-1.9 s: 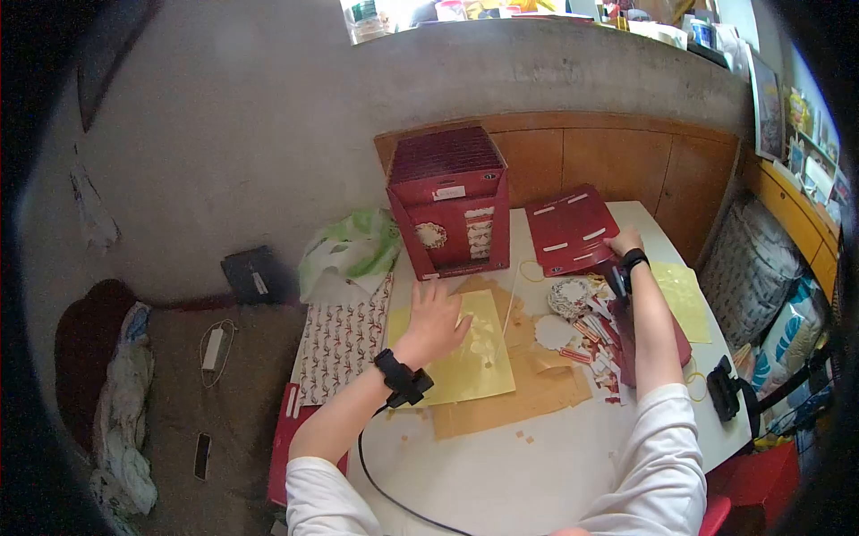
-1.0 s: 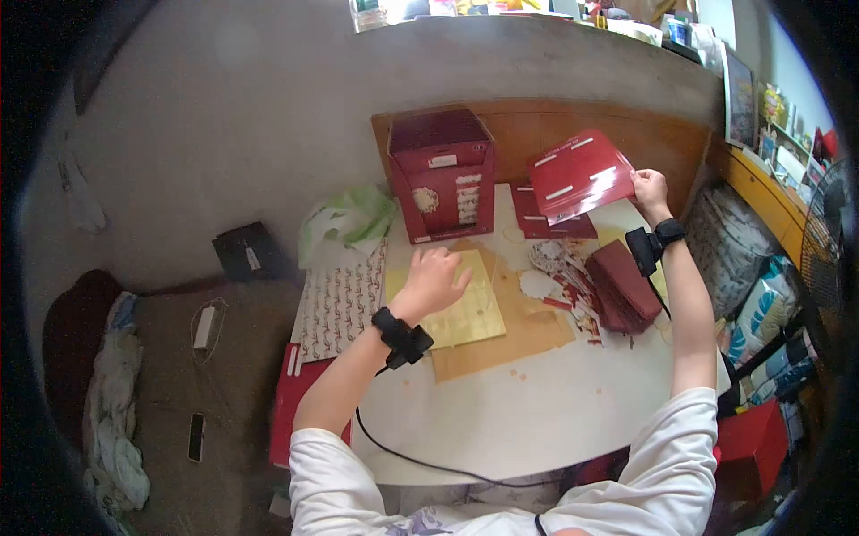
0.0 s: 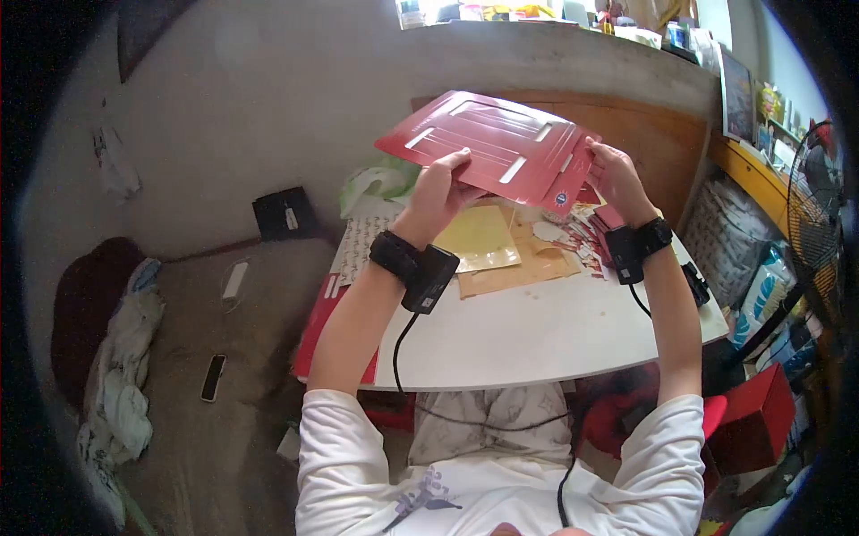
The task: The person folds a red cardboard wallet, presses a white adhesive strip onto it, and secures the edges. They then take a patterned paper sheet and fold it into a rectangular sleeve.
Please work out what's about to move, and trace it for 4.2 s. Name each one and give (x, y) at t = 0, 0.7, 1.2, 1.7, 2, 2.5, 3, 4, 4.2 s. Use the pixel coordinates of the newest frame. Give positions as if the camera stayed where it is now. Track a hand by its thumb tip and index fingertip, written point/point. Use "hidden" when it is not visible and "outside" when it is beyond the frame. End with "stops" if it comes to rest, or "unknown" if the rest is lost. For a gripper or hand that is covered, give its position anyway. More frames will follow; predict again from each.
red die-cut cardboard wallet sheet: (490, 146) (474, 211) (475, 234) (479, 244) (476, 246) (473, 244) (467, 240) (485, 242) (499, 252)
left hand: (470, 148)/(481, 149) (458, 225)/(460, 215) (474, 259)/(475, 252) (476, 265)/(478, 258) (472, 265)/(475, 256) (466, 263)/(471, 254) (464, 263)/(469, 256) (489, 272)/(494, 269) (517, 313)/(528, 323)
right hand: (593, 138)/(584, 146) (553, 223)/(542, 218) (542, 249)/(534, 240) (541, 258)/(535, 247) (544, 259)/(537, 247) (540, 260)/(532, 248) (538, 260)/(537, 263) (552, 250)/(548, 243) (563, 246)/(558, 238)

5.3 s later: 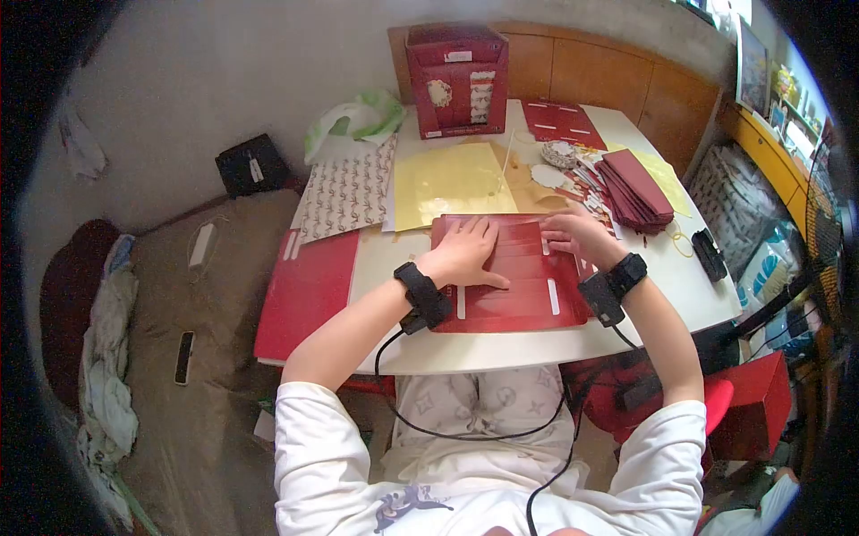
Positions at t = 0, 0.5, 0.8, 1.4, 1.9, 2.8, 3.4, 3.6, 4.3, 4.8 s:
red die-cut cardboard wallet sheet: (513, 271) (512, 285) stops
left hand: (503, 288)/(492, 224) (505, 296)/(498, 230) (501, 303)/(503, 252) (508, 305)/(490, 253) (511, 303)/(503, 245) (511, 305)/(504, 262) (506, 306)/(469, 275) (504, 302)/(464, 276) (503, 305)/(493, 257) (504, 307)/(494, 269)
right hand: (548, 217)/(543, 224) (535, 249)/(531, 233) (527, 277)/(519, 256) (536, 278)/(534, 259) (532, 256)/(528, 251) (527, 278)/(524, 266) (537, 287)/(539, 262) (543, 290)/(546, 262) (533, 265)/(533, 264) (541, 291)/(537, 275)

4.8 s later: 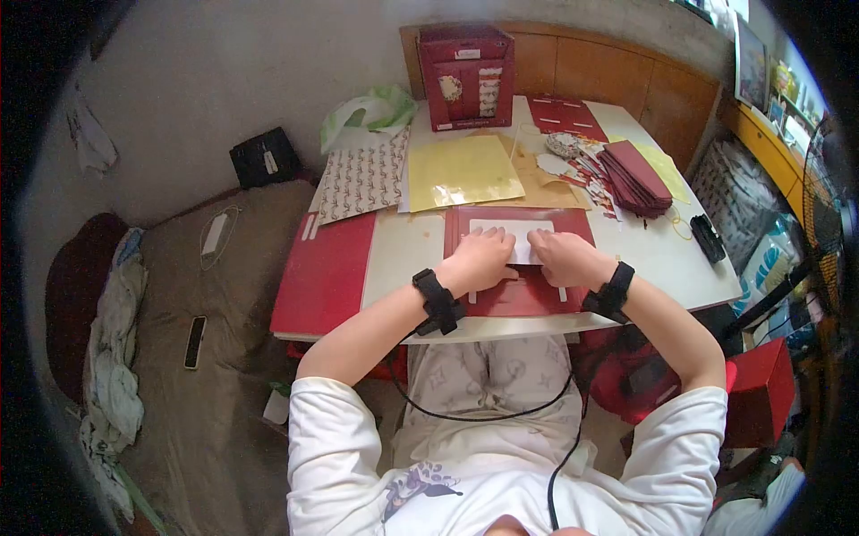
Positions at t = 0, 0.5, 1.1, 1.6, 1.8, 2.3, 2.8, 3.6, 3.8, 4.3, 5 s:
red die-cut cardboard wallet sheet: (519, 261) (520, 262) (524, 266) (519, 264) (520, 262) (523, 222) (522, 237) (493, 244) (507, 257) (516, 278) (514, 275)
left hand: (513, 280)/(504, 244) (519, 291)/(517, 247) (508, 277)/(506, 239) (478, 233)/(464, 224) (472, 226)/(456, 217) (463, 220)/(466, 218) (467, 193)/(466, 186) (466, 187)/(481, 171) (504, 203)/(516, 184) (525, 305)/(510, 229) (520, 304)/(516, 223)
right hand: (547, 265)/(543, 249) (524, 295)/(529, 242) (530, 248)/(540, 245) (525, 221)/(532, 206) (533, 225)/(536, 219) (548, 186)/(558, 178) (553, 196)/(547, 187) (600, 203)/(610, 191) (589, 202)/(594, 187) (566, 216)/(566, 212) (543, 232)/(543, 218)

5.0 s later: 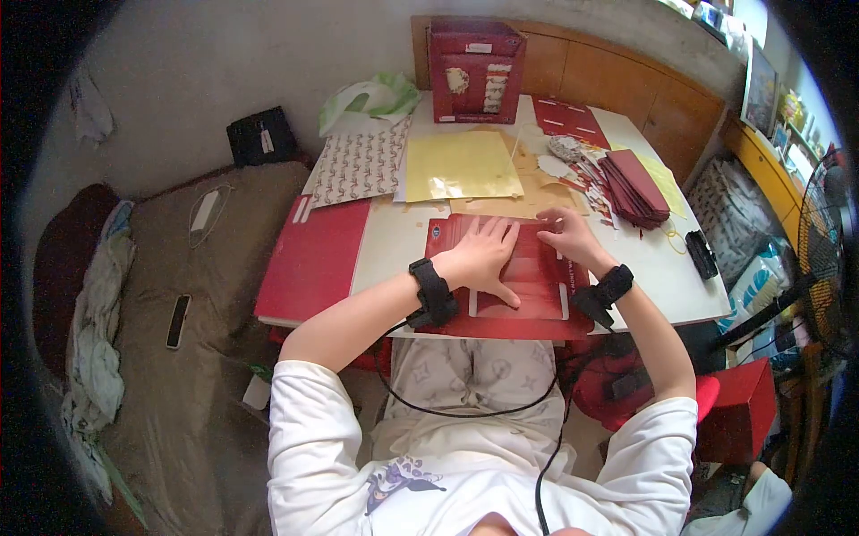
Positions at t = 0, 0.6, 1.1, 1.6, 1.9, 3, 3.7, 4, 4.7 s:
left hand: (512, 305)/(514, 223) (513, 303)/(520, 226) (513, 304)/(513, 247) (515, 304)/(526, 241) (515, 302)/(509, 241) (509, 299)/(506, 247) (508, 301)/(514, 247) (508, 301)/(519, 246) (507, 299)/(486, 241)
right hand: (540, 234)/(541, 220) (543, 243)/(542, 228) (539, 284)/(537, 248) (539, 257)/(535, 248) (538, 277)/(542, 244) (539, 251)/(541, 247) (540, 269)/(537, 258) (535, 276)/(535, 258) (541, 284)/(542, 257)

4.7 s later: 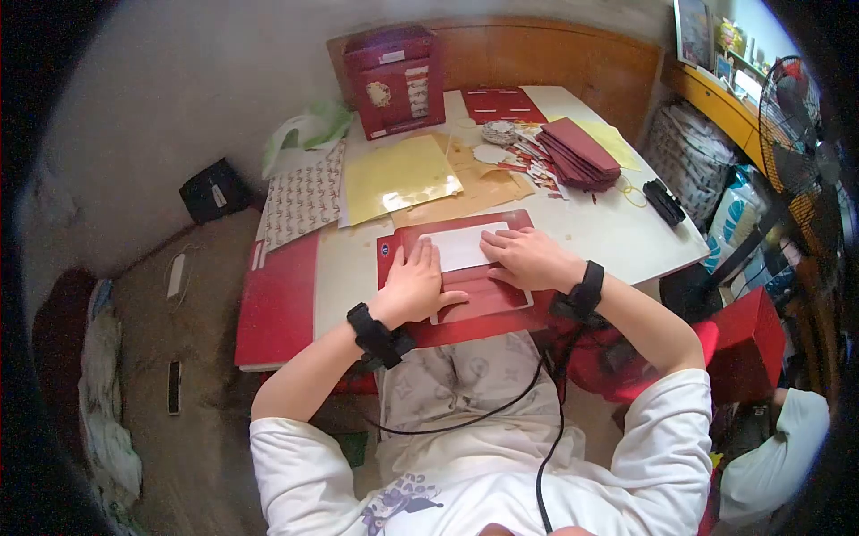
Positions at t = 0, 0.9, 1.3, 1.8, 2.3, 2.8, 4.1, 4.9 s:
red die-cut cardboard wallet sheet: (466, 276) (464, 279) (462, 279) (463, 281) (462, 281) (468, 278) (445, 217) (410, 149)
left hand: (463, 297)/(430, 245) (468, 301)/(452, 241) (479, 302)/(456, 246) (484, 304)/(469, 257) (478, 310)/(467, 258) (476, 264)/(468, 244) (449, 291)/(439, 260) (415, 203)/(411, 178)
right hand: (495, 274)/(489, 247) (494, 251)/(498, 242) (496, 248)/(493, 239) (494, 298)/(485, 250) (499, 296)/(484, 251) (492, 236)/(516, 229) (564, 185)/(538, 181) (463, 198)/(462, 182)

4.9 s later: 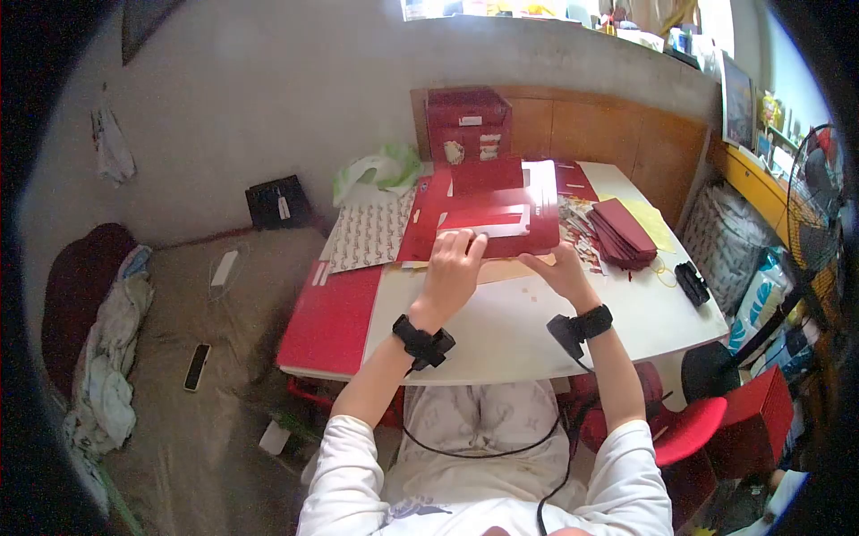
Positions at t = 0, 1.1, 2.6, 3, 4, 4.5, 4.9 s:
red die-cut cardboard wallet sheet: (483, 212) (480, 248) (493, 263) stops
left hand: (479, 257)/(481, 236) (510, 268)/(516, 257) (489, 293)/(495, 274) (486, 294)/(487, 277) (481, 291)/(483, 285) (476, 294)/(486, 289) (463, 295)/(479, 286)
right hand: (520, 260)/(521, 246) (535, 259)/(537, 242) (519, 291)/(511, 273) (528, 289)/(517, 275) (514, 290)/(506, 283) (519, 291)/(517, 287) (550, 281)/(548, 279)

